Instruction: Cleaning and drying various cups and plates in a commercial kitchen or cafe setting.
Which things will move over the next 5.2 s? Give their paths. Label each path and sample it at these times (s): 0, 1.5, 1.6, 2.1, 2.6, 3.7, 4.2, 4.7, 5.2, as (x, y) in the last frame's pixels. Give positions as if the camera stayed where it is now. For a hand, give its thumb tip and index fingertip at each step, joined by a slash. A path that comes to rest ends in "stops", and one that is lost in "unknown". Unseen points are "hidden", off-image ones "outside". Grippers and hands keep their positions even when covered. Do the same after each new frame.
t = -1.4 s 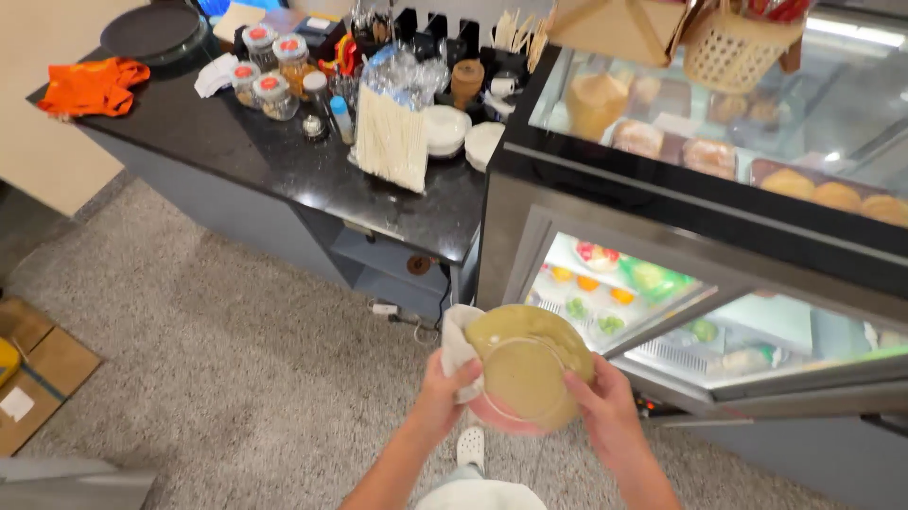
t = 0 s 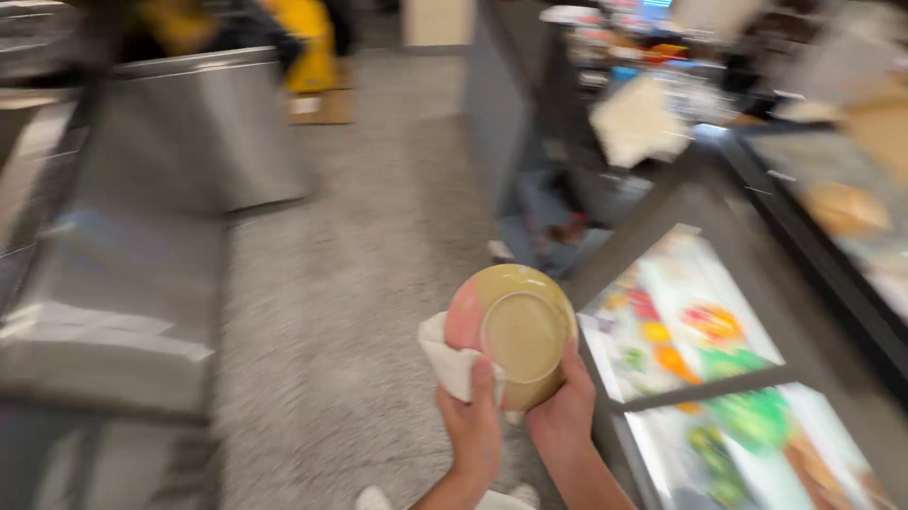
yellow and pink plate: (511, 337) (190, 141) (187, 146) outside outside outside outside outside outside
white drying cloth: (454, 361) (162, 201) (136, 213) outside outside outside outside outside outside
left hand: (475, 365)/(474, 356) (167, 199)/(158, 191) (146, 205)/(128, 193) outside outside outside outside outside outside
right hand: (573, 343)/(551, 324) (214, 124)/(211, 131) (211, 128)/(206, 137) outside outside outside outside outside outside

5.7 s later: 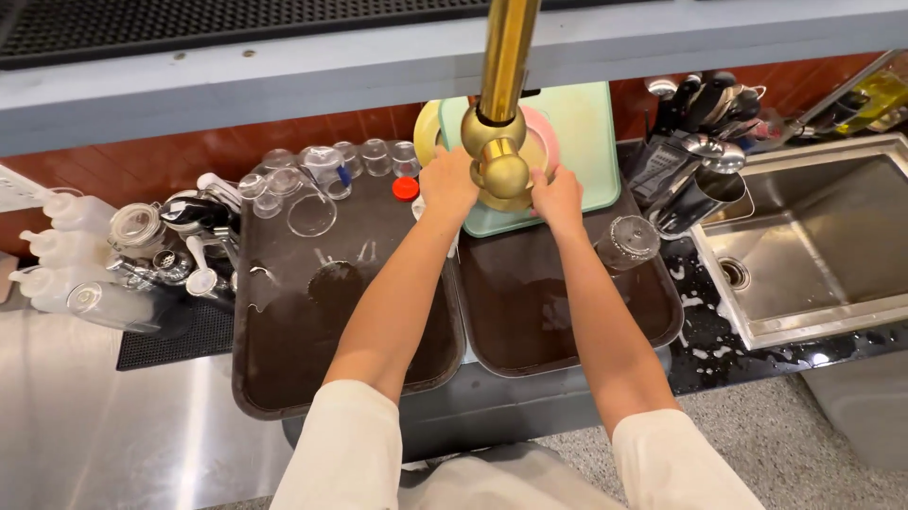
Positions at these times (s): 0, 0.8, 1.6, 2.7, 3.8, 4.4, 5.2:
yellow and pink plate: (514, 156) (511, 178) stops
white drying cloth: (433, 224) (494, 260) (534, 298) outside outside outside outside
clear glass with brown band: (624, 245) (624, 245) (568, 282) outside outside outside outside
left hand: (467, 183)/(458, 169) (502, 202)/(473, 176) (523, 302)/(506, 278) outside outside outside outside
right hand: (532, 167)/(540, 177) (595, 270)/(611, 255) (583, 288)/(641, 240) (526, 503)/(499, 501) outside outside outside

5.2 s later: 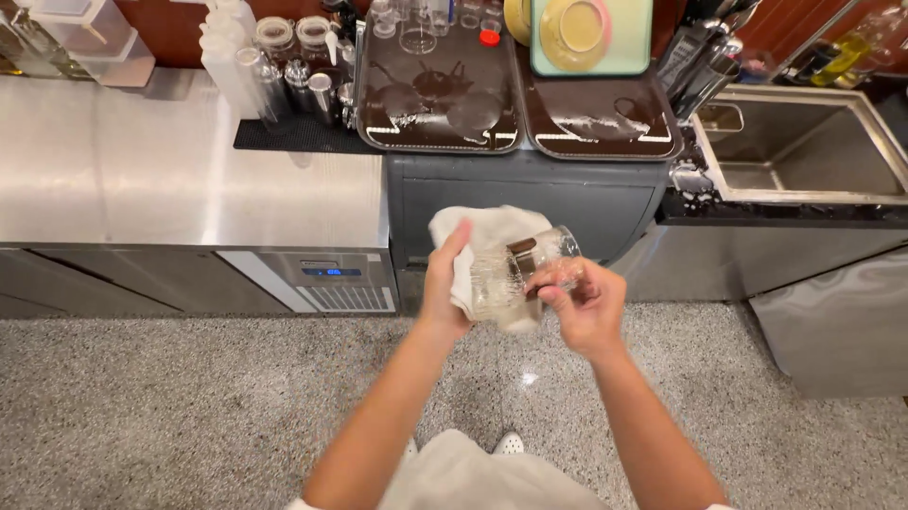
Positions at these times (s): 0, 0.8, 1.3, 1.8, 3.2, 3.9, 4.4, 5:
white drying cloth: (482, 252) (378, 259) (414, 221) outside outside outside (524, 26) (656, 274)
clear glass with brown band: (522, 271) (398, 308) (439, 223) outside outside outside hidden hidden
left hand: (479, 230)/(509, 235) (362, 223)/(380, 238) (438, 195)/(452, 208) outside outside outside (535, 3)/outside (670, 237)/(685, 264)
right hand: (539, 290)/(549, 288) (466, 302)/(461, 297) (482, 249)/(465, 236) outside outside outside (522, 53)/(541, 24) (667, 273)/(670, 271)

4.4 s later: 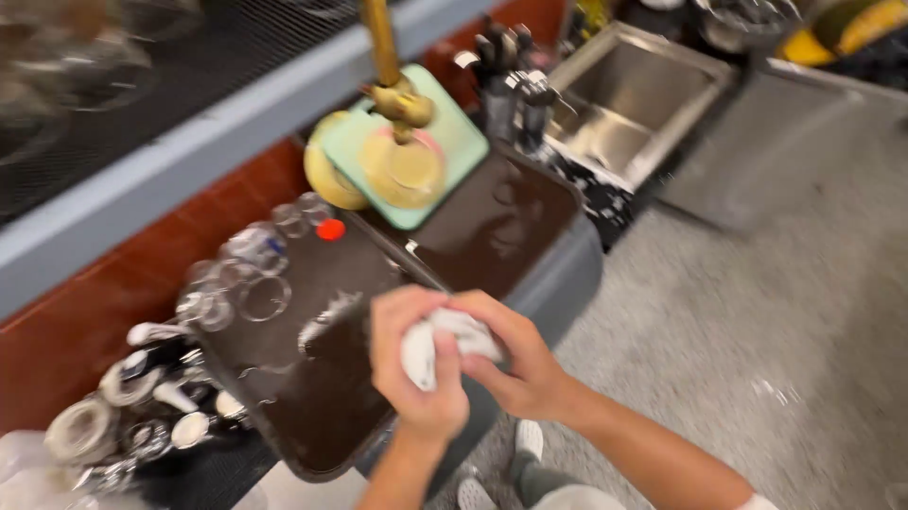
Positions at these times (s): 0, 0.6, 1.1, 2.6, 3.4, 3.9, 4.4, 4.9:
white drying cloth: (444, 346) (696, 359) (873, 306) (892, 129) outside (883, 95) (826, 167) (829, 228)
left hand: (446, 329)/(434, 301) (676, 316)/(698, 318) (843, 286)/(843, 292) (879, 104)/(860, 112) outside (833, 124)/(803, 129) (821, 154)/(810, 150) (874, 229)/(868, 210)
right hand: (461, 360)/(449, 309) (707, 353)/(692, 334) (890, 290)/(883, 288) outside/(897, 134) outside outside (805, 174)/(784, 180) (786, 227)/(766, 234)

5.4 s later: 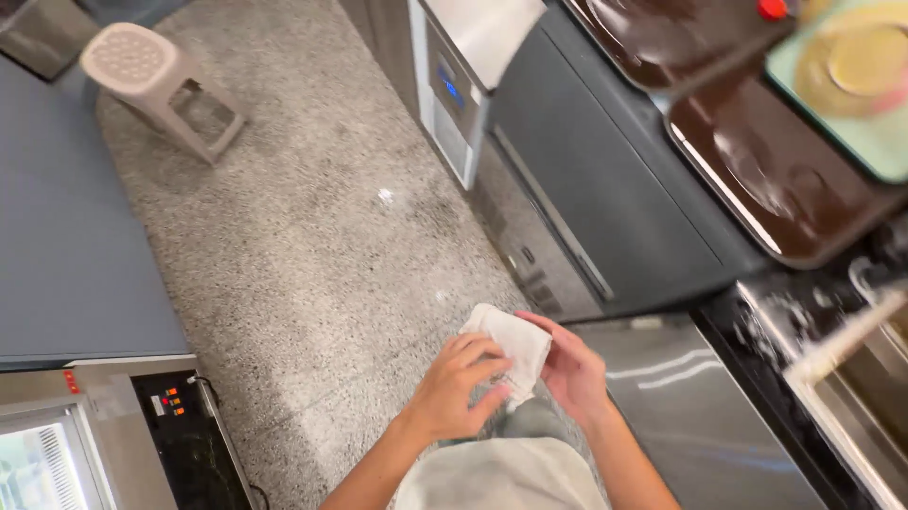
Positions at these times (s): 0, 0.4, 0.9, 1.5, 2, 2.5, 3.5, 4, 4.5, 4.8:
white drying cloth: (508, 351) (456, 204) (351, 87) outside outside outside outside outside outside outside
left hand: (503, 396)/(508, 369) (420, 179)/(391, 151) (339, 75)/(338, 82) outside outside outside outside outside outside outside
right hand: (553, 333)/(520, 314) (471, 195)/(463, 179) (343, 41)/(333, 42) outside outside outside outside outside outside outside

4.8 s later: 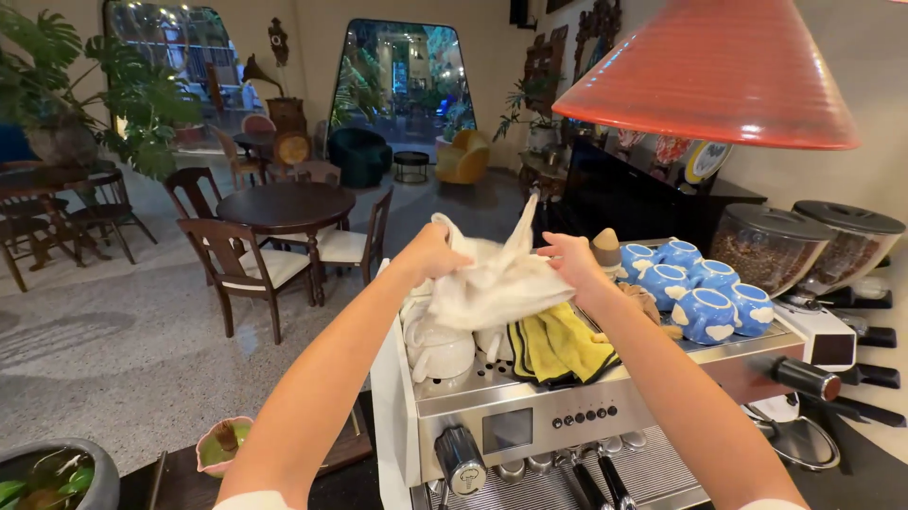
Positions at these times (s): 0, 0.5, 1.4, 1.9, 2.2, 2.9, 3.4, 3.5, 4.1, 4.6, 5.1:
white drying cloth: (497, 278) (487, 270) (539, 303) (551, 307) (539, 304) (507, 275) (517, 272) (517, 272) hidden hidden hidden
left hand: (466, 256)/(460, 245) (427, 242)/(413, 243) (462, 279)/(455, 280) (521, 282)/(527, 266) (452, 259)/(453, 255) (422, 246)/(401, 234) outside outside unknown
right hand: (550, 236)/(535, 250) (534, 247)/(528, 225) (616, 213)/(606, 178) (618, 224)/(590, 192) (626, 220)/(618, 212) (587, 212)/(593, 207) (657, 493)/(653, 484) outside unknown

